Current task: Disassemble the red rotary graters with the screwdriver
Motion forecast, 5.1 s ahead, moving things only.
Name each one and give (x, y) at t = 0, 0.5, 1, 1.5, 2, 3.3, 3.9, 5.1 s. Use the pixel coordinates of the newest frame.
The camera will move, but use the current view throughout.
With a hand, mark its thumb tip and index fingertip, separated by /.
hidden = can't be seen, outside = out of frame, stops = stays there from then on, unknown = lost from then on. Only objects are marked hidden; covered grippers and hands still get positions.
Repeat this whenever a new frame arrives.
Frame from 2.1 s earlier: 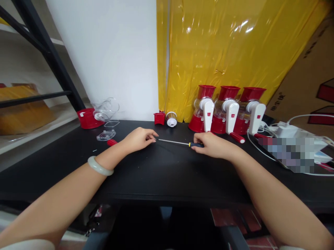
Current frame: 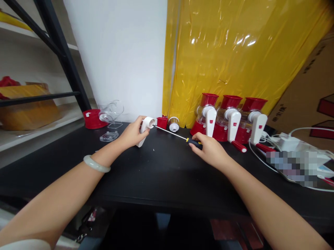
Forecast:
white crank handle with red grip: (143, 133) (140, 136) (139, 136) (138, 136) (137, 138) (138, 141) (136, 139) (135, 137)
right hand: (192, 145)/(193, 142) (191, 147)/(191, 144) (189, 148)/(191, 147) (187, 148)/(190, 149) (191, 148)/(191, 145) (194, 144)/(194, 141) (191, 146)/(193, 144) (187, 148)/(192, 148)

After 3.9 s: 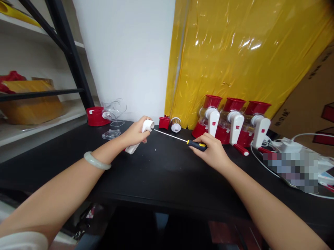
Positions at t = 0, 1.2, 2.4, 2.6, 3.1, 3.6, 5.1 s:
black and yellow screwdriver: (186, 142) (186, 144) (186, 143) (186, 144) (185, 145) (185, 146) (190, 137)
right hand: (193, 147)/(195, 145) (189, 149)/(193, 150) (190, 149)/(193, 146) (190, 150)/(191, 149) (190, 151)/(189, 150) (188, 153)/(188, 153) (207, 141)/(197, 137)

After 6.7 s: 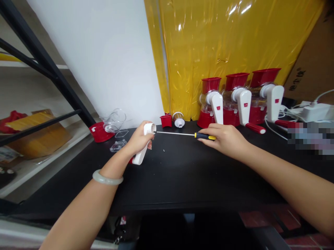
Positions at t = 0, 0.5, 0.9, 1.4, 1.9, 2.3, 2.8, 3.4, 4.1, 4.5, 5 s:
black and yellow screwdriver: (193, 135) (194, 136) (194, 135) (196, 134) (197, 134) (197, 134) (196, 131) (199, 131) (200, 132) (197, 129) (197, 129)
right hand: (201, 139)/(199, 135) (200, 135)/(202, 139) (202, 127)/(206, 138) (208, 129)/(214, 138) (210, 131)/(215, 137) (209, 136)/(215, 139) (212, 120)/(210, 127) (213, 122)/(220, 134) (216, 127)/(221, 135) (215, 120)/(216, 116) (220, 112)/(212, 128)

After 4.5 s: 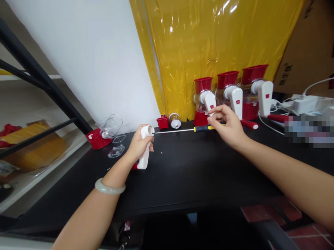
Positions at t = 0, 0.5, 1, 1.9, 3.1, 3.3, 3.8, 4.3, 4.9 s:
right hand: (208, 119)/(209, 116) (212, 111)/(207, 128) (209, 119)/(214, 129) (209, 122)/(212, 124) (206, 117)/(213, 131) (208, 120)/(215, 129) (207, 121)/(211, 124) (207, 125)/(212, 122) (218, 110)/(213, 118)

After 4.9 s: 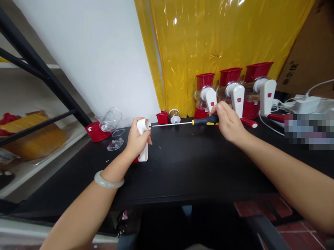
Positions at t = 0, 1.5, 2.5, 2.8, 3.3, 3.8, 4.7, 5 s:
left hand: (151, 132)/(145, 121) (153, 136)/(151, 126) (152, 135)/(149, 123) (151, 134)/(147, 123) (149, 133)/(146, 122) stops
right hand: (217, 106)/(213, 115) (215, 116)/(219, 111) (215, 107)/(219, 114) (210, 111)/(215, 114) (209, 114)/(212, 111) (215, 106)/(209, 114) (211, 105)/(215, 117) (215, 105)/(216, 116)

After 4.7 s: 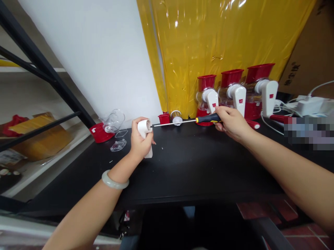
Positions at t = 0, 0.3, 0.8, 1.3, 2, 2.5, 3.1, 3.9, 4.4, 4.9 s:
left hand: (154, 133)/(147, 121) (154, 134)/(148, 122) (154, 134)/(148, 121) (153, 133)/(147, 121) (151, 129)/(144, 118) (154, 129)/(145, 119) (154, 128)/(142, 118) (153, 128)/(139, 120) stops
right hand: (214, 106)/(218, 118) (218, 106)/(219, 116) (216, 110)/(218, 117) (214, 113)/(214, 113) (215, 113)/(213, 112) (226, 106)/(222, 111) (227, 110)/(223, 114) (228, 111)/(224, 115) (221, 106)/(219, 116) (214, 108)/(217, 120)

